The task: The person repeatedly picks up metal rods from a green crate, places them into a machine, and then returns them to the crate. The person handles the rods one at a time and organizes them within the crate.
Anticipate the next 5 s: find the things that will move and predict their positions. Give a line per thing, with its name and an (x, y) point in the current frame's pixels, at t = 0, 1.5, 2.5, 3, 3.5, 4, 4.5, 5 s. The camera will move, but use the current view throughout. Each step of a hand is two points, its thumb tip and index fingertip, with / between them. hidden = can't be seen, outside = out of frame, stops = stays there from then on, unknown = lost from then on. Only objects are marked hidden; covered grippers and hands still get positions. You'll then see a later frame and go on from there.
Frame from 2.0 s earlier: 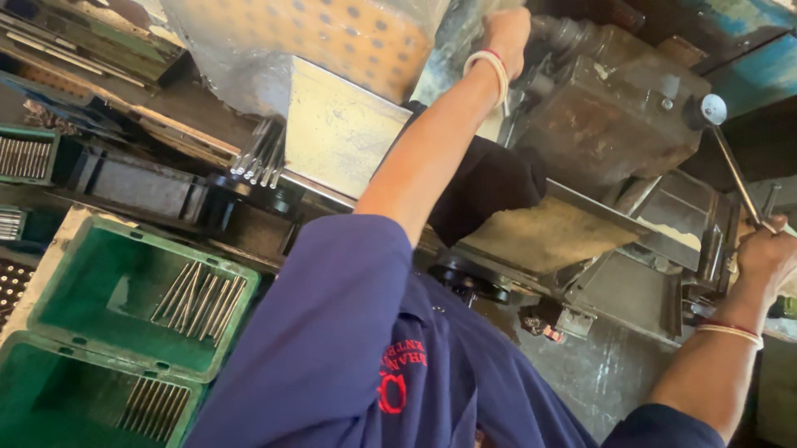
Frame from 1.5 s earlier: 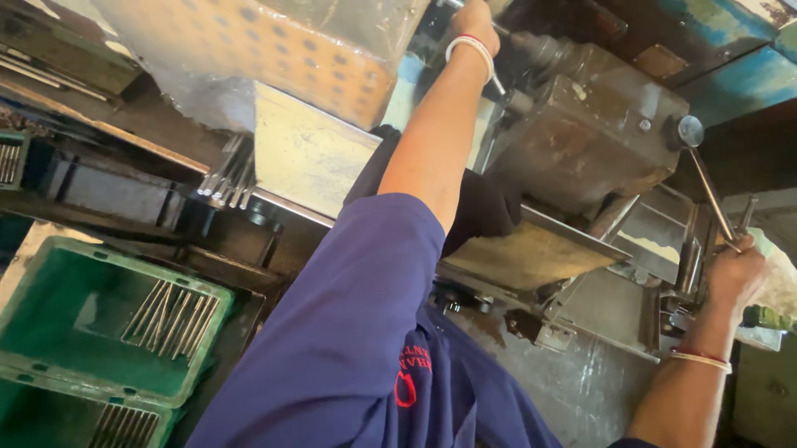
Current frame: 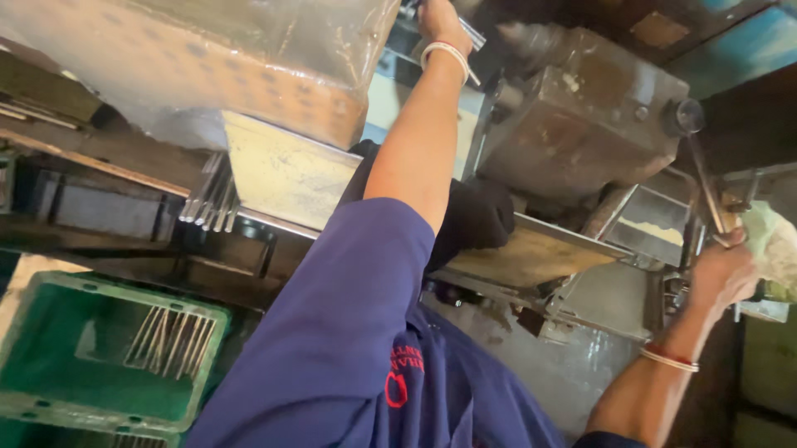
steel tailstock lever: (709, 187) (719, 196) (716, 193) (711, 220) (711, 220) hidden hidden hidden
steel rod: (467, 30) hidden hidden hidden (444, 289) (100, 410) outside outside
steel rod: (468, 70) (432, 34) hidden hidden hidden hidden hidden hidden
left hand: outside (453, 39)/(439, 34) (442, 24)/(432, 28) unknown
right hand: (747, 233)/(727, 241) (762, 230)/(745, 238) (749, 237)/(738, 235) (642, 369)/(651, 369) (544, 360)/(540, 337) (450, 377)/(442, 365) outside outside

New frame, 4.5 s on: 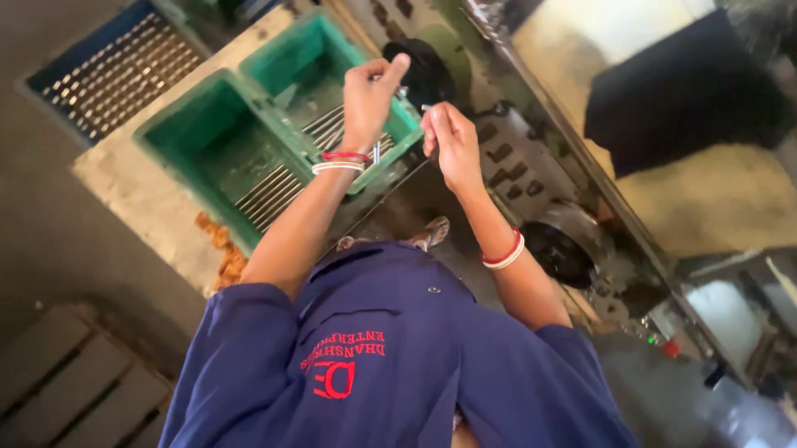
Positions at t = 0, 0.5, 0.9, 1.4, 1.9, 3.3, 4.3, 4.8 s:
steel rod: (375, 118) (347, 129) (336, 112) (309, 81) (281, 178) hidden hidden hidden
steel rod: hidden hidden hidden hidden hidden (361, 145) (343, 144) (347, 155)
small metal clamp dog: (401, 95) (365, 94) (366, 98) (336, 120) (386, 143) (389, 153) (348, 113) (375, 129)
left hand: (402, 56)/(392, 86) (370, 67)/(361, 93) (369, 82)/(353, 101) (298, 63)/(305, 84) (277, 172)/(277, 172) (324, 114)/(335, 126) (367, 101)/(355, 91) (383, 106)/(377, 135)
right hand: (437, 112)/(427, 130) (389, 96)/(384, 112) (370, 98)/(377, 102) (346, 133)/(345, 122) (388, 150)/(384, 144) (386, 152)/(397, 159) (385, 160)/(391, 165) (397, 149)/(398, 141)

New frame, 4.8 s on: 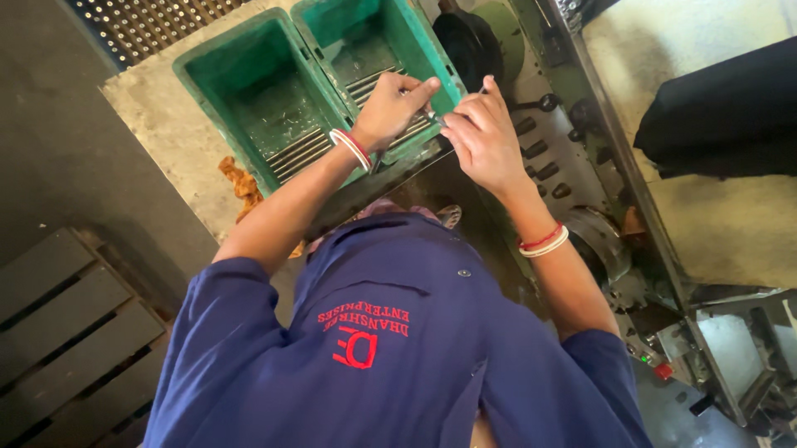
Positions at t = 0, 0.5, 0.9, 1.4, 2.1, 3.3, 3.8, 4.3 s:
steel rod: (389, 128) (382, 147) (391, 145) (422, 89) (347, 102) outside outside outside
small metal clamp dog: (423, 106) (426, 115) (425, 111) (435, 92) (339, 55) hidden hidden hidden
left hand: (436, 82)/(423, 112) (438, 91)/(421, 119) (441, 84)/(425, 114) (452, 68)/(437, 95) (334, 39)/(343, 41) outside outside outside
right hand: (443, 131)/(447, 123) (440, 136)/(445, 126) (440, 125)/(442, 142) (455, 122)/(462, 155) (507, 304)/(511, 307) outside outside outside

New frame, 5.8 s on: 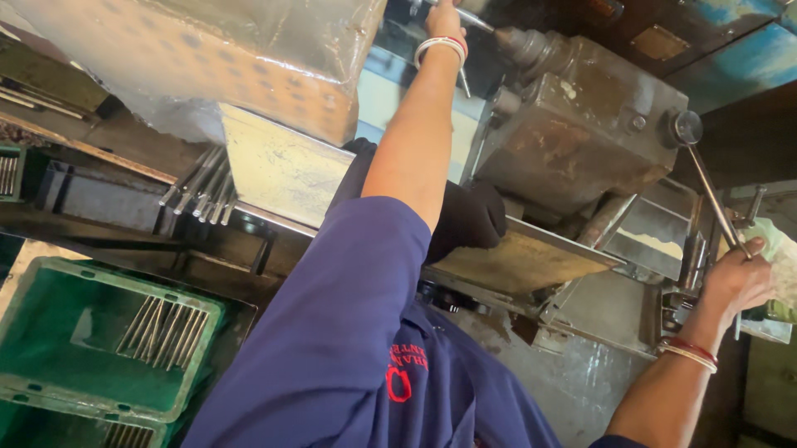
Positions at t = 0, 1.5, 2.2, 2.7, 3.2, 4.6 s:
steel tailstock lever: (719, 202) (690, 183) (699, 189) (699, 214) (684, 266) hidden
steel rod: (471, 17) hidden hidden hidden hidden (84, 424)
steel rod: (463, 77) hidden (464, 26) hidden hidden hidden
left hand: outside (435, 13)/(429, 27) (443, 5)/(442, 13) unknown
right hand: (764, 241)/(743, 258) (758, 224)/(741, 245) (746, 238)/(727, 257) (741, 263)/(751, 259) (554, 352)/(544, 325) (141, 378)/(158, 387)

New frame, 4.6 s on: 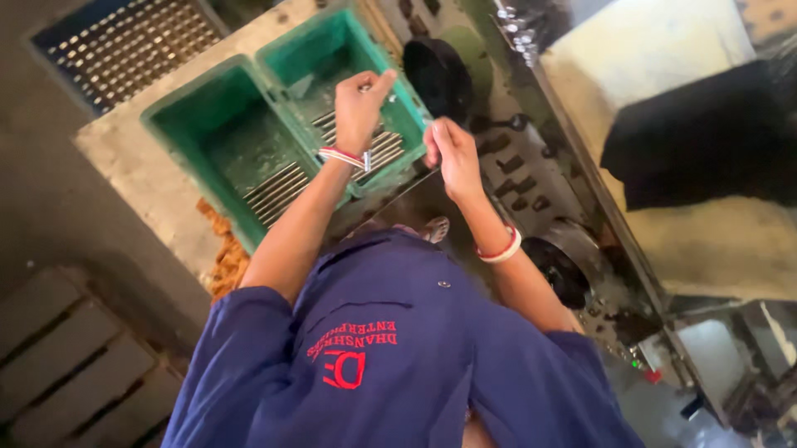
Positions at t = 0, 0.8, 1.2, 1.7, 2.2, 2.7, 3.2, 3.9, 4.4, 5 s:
steel rod: (366, 131) (365, 138) (369, 120) (287, 131) (288, 164) hidden hidden hidden hidden hidden
steel rod: hidden hidden hidden hidden hidden (332, 116) (361, 140) (358, 127) (347, 136) (346, 166)
small metal clamp dog: (376, 91) (392, 98) (390, 103) (412, 142) (415, 147) (362, 146) (391, 150) (348, 98) (373, 121) (384, 136)
left hand: (391, 72)/(382, 98) (395, 80)/(389, 104) (364, 55)/(368, 81) (309, 124)/(299, 124) (288, 148)/(289, 150) (328, 104)/(323, 108) (331, 104)/(340, 112) (354, 79)/(359, 87) (382, 99)/(377, 122) (396, 111)/(382, 143)
right hand: (439, 126)/(432, 145) (414, 98)/(405, 116) (396, 110)/(396, 113) (412, 147)/(409, 138) (410, 150)/(410, 144) (367, 148)/(363, 146) (390, 149)/(398, 157) (380, 164)/(391, 163) (401, 145)/(404, 138) (401, 151)/(408, 151)

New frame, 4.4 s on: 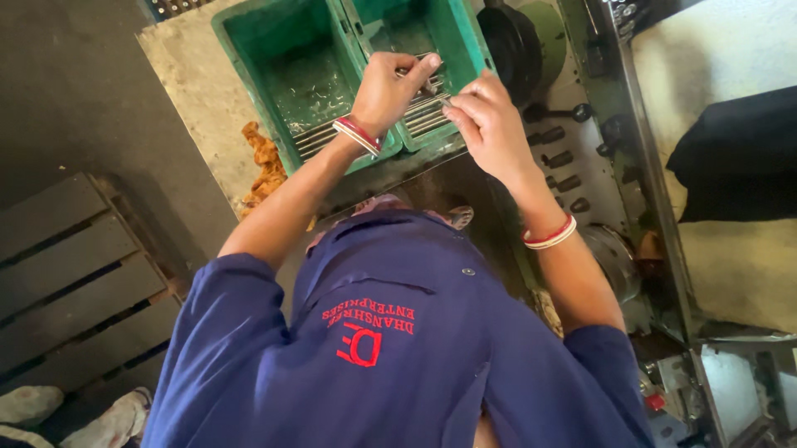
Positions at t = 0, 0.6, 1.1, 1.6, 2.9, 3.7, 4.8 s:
steel rod: (392, 93) (385, 126) (423, 80) (334, 106) (372, 107) hidden outside
small metal clamp dog: (423, 82) (432, 100) (439, 85) (313, 72) (365, 66) hidden hidden
left hand: (437, 59)/(426, 84) (450, 76)/(427, 108) (471, 66)/(444, 97) (307, 55)/(312, 63) (364, 48)/(367, 47) unknown
right hand: (448, 113)/(453, 106) (446, 119)/(454, 121) (450, 115)/(466, 148) (542, 215)/(539, 241) (530, 250)/(525, 269) outside outside

